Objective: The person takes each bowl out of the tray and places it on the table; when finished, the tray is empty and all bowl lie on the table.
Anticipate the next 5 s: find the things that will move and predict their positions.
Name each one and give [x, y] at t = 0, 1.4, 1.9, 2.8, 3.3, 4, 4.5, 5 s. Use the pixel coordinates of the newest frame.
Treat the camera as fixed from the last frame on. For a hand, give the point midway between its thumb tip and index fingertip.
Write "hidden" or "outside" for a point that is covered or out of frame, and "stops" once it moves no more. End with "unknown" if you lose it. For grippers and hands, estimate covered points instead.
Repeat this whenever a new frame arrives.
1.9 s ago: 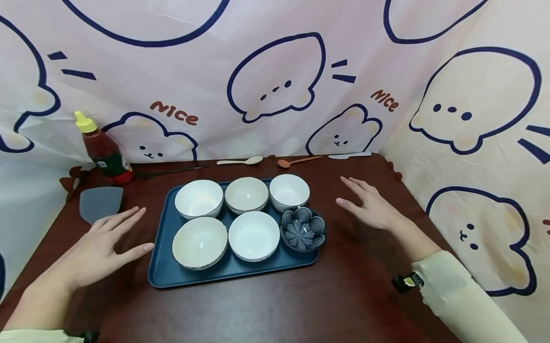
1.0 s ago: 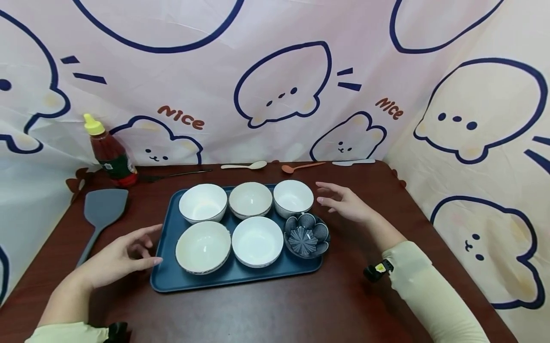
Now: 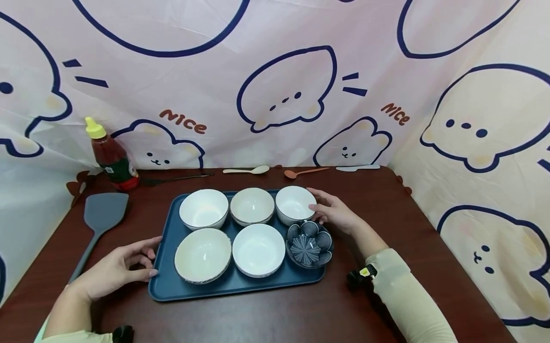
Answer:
small white bowl with dark rim: [296, 205] [308, 190] [319, 185] stops
right hand: [303, 197] [316, 184] [328, 181] [330, 182] [338, 184] [333, 206] [321, 227] [315, 233]

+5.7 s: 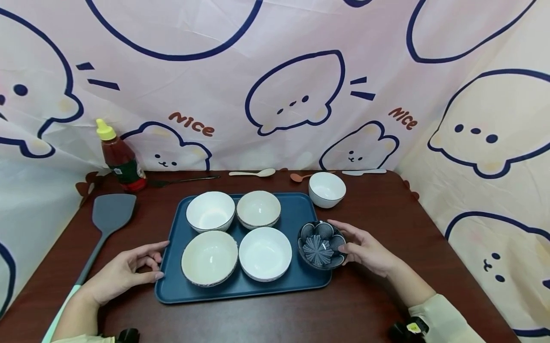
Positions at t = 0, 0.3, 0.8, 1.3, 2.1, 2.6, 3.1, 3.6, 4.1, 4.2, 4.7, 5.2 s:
dark blue flower-shaped bowl: [321, 245] [332, 235] [358, 212] [366, 194] [364, 189] stops
right hand: [329, 233] [340, 225] [366, 205] [373, 189] [373, 185] [372, 186] [374, 187] [380, 182] [366, 179] [362, 179] [331, 188] [294, 198]

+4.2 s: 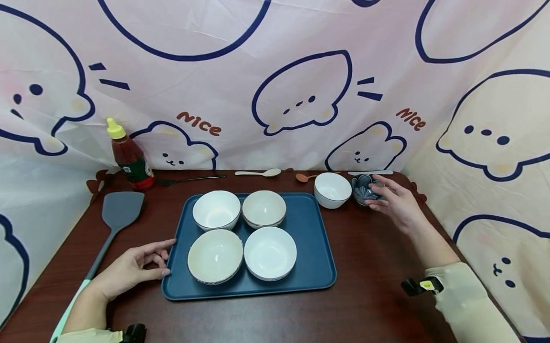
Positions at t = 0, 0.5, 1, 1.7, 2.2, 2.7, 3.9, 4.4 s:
beige bowl with dark stripe: [264, 209] [264, 209] [264, 209] [264, 209] [264, 209] [273, 204] [322, 215] [343, 219]
right hand: [368, 180] [336, 189] [300, 198] [275, 200] [272, 199] [281, 196] [330, 205] [348, 210]

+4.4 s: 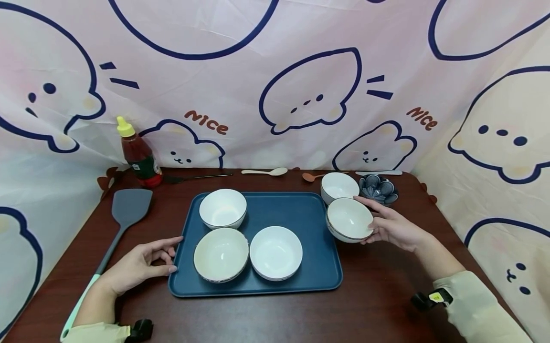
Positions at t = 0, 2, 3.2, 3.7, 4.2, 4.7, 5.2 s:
right hand: [356, 210] [363, 208] [328, 209] [300, 223] [294, 230] [285, 239] [285, 240]

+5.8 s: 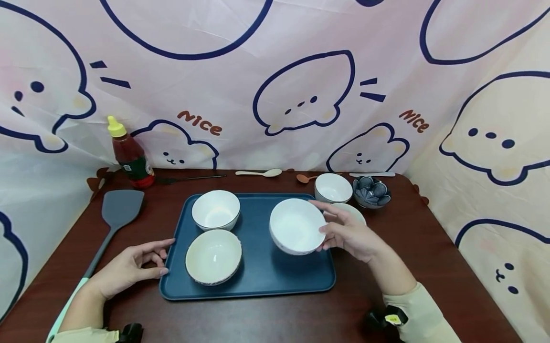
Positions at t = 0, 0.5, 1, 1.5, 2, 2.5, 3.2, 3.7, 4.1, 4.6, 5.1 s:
white bowl with patterned outside: [297, 227] [346, 206] [381, 208] [397, 215] [393, 224] [389, 228] stops
right hand: [309, 214] [358, 196] [392, 200] [409, 208] [403, 217] [398, 220] [405, 216] [402, 206] [382, 203] [344, 199] [314, 195]

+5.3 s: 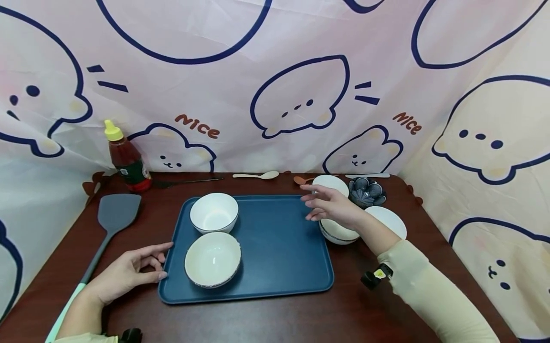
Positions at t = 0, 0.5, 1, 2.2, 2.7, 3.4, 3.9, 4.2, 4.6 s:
deep white bowl with dark rim: [214, 213] [214, 213] [214, 213] [226, 201] [240, 200] [268, 218] [296, 239] [313, 253] [336, 270]
right hand: [298, 194] [262, 199] [236, 205] [238, 192] [252, 191] [278, 206] [302, 224] [316, 235] [338, 248]

